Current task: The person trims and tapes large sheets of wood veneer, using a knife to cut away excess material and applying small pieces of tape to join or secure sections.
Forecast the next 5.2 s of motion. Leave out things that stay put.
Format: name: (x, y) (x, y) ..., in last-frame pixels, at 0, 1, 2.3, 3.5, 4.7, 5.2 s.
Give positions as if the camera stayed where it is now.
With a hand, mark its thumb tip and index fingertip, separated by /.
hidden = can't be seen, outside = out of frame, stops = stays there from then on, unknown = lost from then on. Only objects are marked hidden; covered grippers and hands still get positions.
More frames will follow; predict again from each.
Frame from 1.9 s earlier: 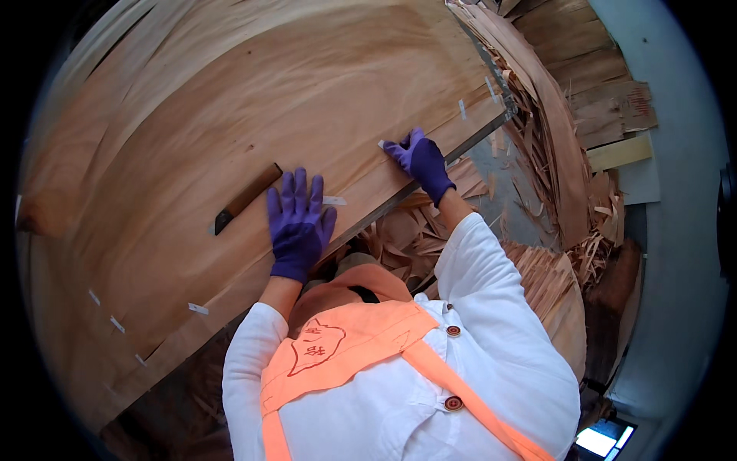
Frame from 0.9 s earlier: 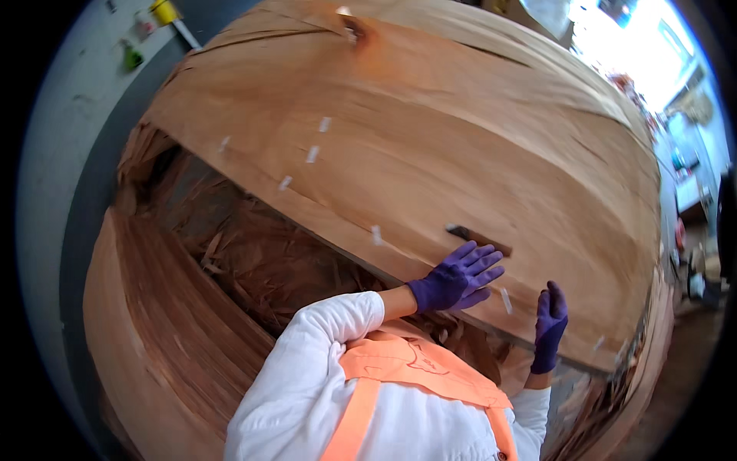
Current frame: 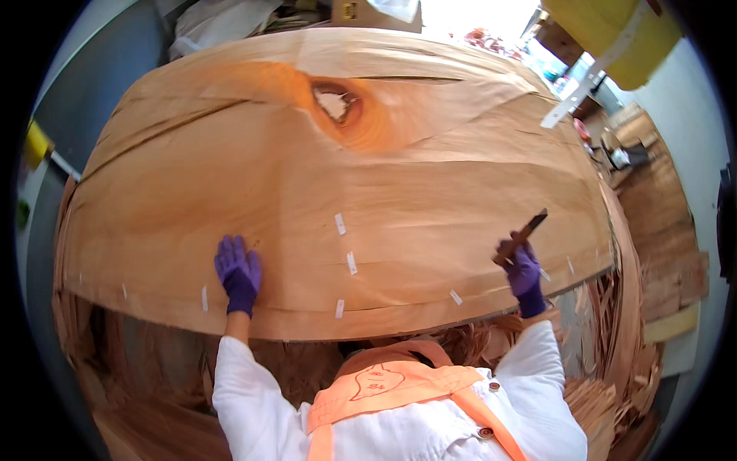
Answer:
wooden-handled knife: (521, 237) (485, 234) hidden (105, 151) (63, 176) (39, 218)
long veneer strip with knot hole: (351, 115) (351, 115) (299, 100) (94, 189) (60, 198) (33, 275)
left hand: (249, 254)/(236, 238) (230, 261)/(210, 247) (186, 298)/(193, 284) (91, 358)/(91, 351) (69, 340)/(69, 339) (75, 332)/(75, 333)
right hand: (518, 245)/(513, 234) (482, 238)/(490, 220) (311, 86)/(318, 77) (100, 158)/(106, 152) (63, 178)/(64, 174) unknown

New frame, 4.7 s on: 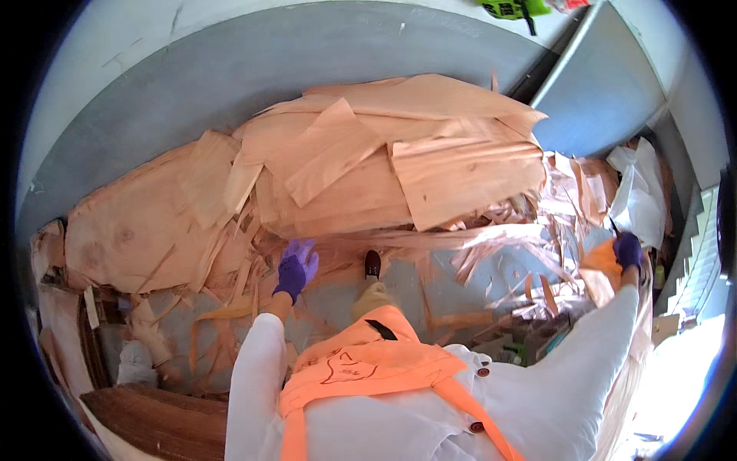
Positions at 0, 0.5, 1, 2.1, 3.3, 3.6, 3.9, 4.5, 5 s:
wooden-handled knife: (615, 229) (568, 145) (458, 37) outside outside (558, 429) (550, 454) outside (560, 456)
long veneer strip with knot hole: (603, 270) (413, 81) (425, 47) hidden hidden hidden hidden hidden hidden
pinkish veneer patch: (326, 150) (327, 148) (339, 152) (606, 408) (538, 457) (529, 444) outside outside (613, 432)
left hand: (314, 256)/(310, 243) (326, 225)/(321, 220) (323, 207)/(321, 203) (597, 370)/(604, 376) (514, 433)/(527, 418) (514, 430)/(530, 420) (518, 427)/(536, 416) (503, 432)/(524, 420) (495, 433)/(515, 422)
right hand: (617, 239)/(619, 241) (384, 25)/(380, 21) (445, 10)/(440, 3) outside/(452, 458) outside (555, 435)/(562, 432) (547, 458)/(550, 457) outside (617, 442)/(623, 438)

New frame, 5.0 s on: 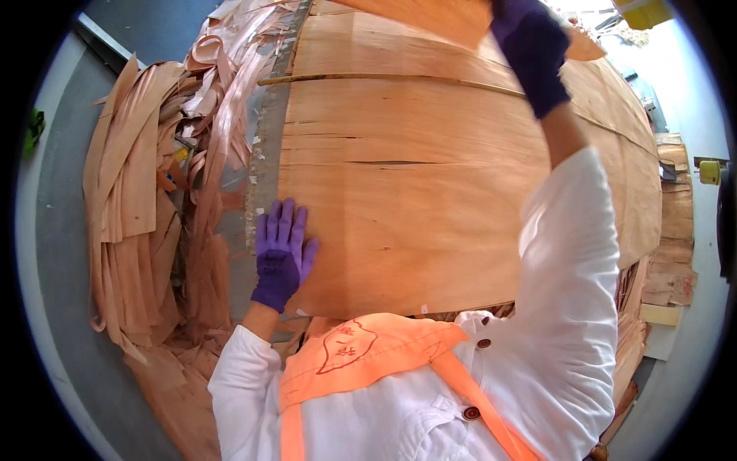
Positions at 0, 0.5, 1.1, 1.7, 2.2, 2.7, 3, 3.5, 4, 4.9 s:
wooden-handled knife: (462, 132) (388, 153) (380, 129) (361, 136) (358, 143) (387, 147) (346, 164) (297, 175) (325, 173) (423, 174)
pinkish veneer patch: (449, 17) (400, 85) (390, 89) (384, 96) (386, 99) (382, 104) (392, 108) stops
left hand: (311, 240)/(302, 208) (337, 204)/(334, 167) (344, 164)/(347, 149) (334, 170)/(336, 155) (329, 177)/(335, 159) (312, 166)/(318, 150) (304, 164)/(318, 153) (309, 168)/(318, 154) (304, 167)/(321, 157) (341, 152)/(349, 127)
right hand: (495, 13)/outside (413, 147)/(409, 136) (401, 135)/(392, 113) (384, 146)/(377, 120) (380, 151)/(375, 124) (398, 165)/(406, 160) (369, 180)/(371, 166) (331, 177)/(326, 171) (360, 175)/(357, 171) (434, 179)/(433, 177)

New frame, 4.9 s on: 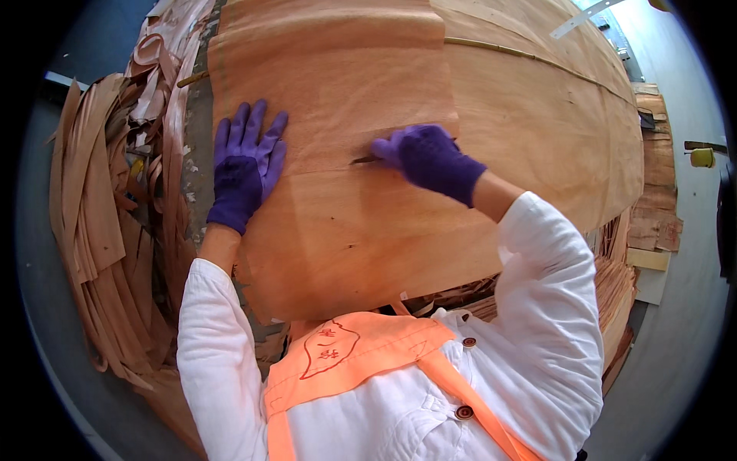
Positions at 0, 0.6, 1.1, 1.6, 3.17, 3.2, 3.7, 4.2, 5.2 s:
wooden-handled knife: (373, 159) (463, 85) (237, 93) (302, 77) (339, 114) (360, 114) stops
left hand: (279, 144)/(282, 113) (286, 143)/(290, 113) (287, 144)/(291, 115) (285, 144)/(288, 114) (278, 146)/(283, 117) (278, 146)/(283, 118) (276, 147)/(280, 118) (273, 142)/(276, 114) outside
right hand: (391, 155)/(390, 152) (464, 93)/(467, 86) (253, 91)/(254, 83) (324, 76)/(318, 70) (353, 105)/(358, 87) (354, 99)/(359, 78) outside (424, 186)/(429, 161) (551, 266)/(560, 261)

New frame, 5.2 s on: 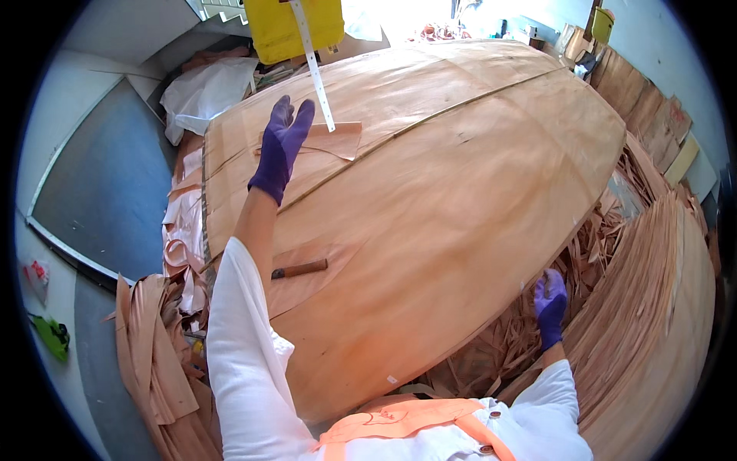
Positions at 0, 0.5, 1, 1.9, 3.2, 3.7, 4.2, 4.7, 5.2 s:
long perforated white tape strip: (317, 78) (306, 134) (332, 216) (422, 320) (440, 267) (342, 328) (341, 334) (352, 315) (310, 340)
left hand: (309, 105)/(289, 98) (314, 148)/(324, 147) (304, 253)/(315, 239) (295, 224)/(307, 223) (360, 265)/(369, 249) (302, 324)/(288, 301) (304, 323)/(306, 300) (309, 324)/(314, 301) (268, 345)/(261, 327)
right hand: (542, 283)/(547, 272) (444, 222)/(444, 203) (366, 242)/(352, 237) (420, 298)/(407, 297) (438, 229)/(434, 231) (326, 311)/(324, 313) (314, 309)/(310, 283) (345, 313)/(349, 316) (293, 320)/(300, 327)

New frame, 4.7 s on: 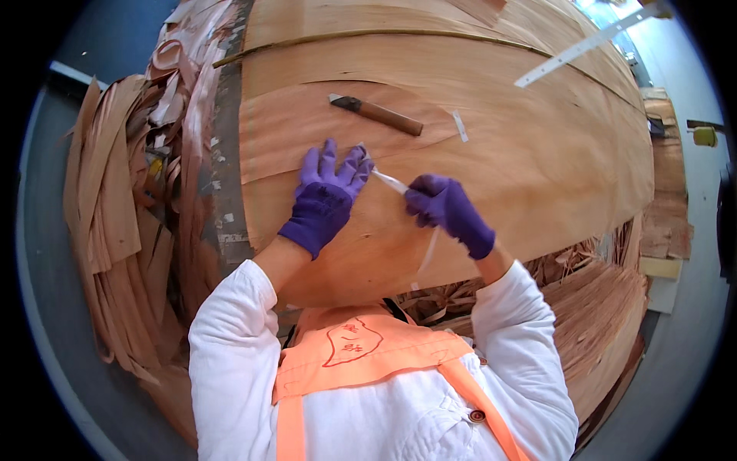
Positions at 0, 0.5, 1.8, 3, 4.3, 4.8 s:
wooden-handled knife: (377, 114) (377, 114) (377, 114) (377, 114) (394, 122) (468, 171)
long perforated white tape strip: (417, 202) (381, 222) (300, 98) (385, 97) (565, 228) (565, 273)
left hand: (345, 186)/(366, 159) (281, 199)/(284, 171) (271, 136)/(275, 115) (267, 120)/(276, 91) (368, 113)/(383, 101) (442, 158)/(447, 159)
right hand: (410, 195)/(409, 199) (362, 184)/(358, 195) (303, 94)/(306, 109) (386, 89)/(382, 100) (573, 216)/(567, 209) (560, 296)/(576, 270)

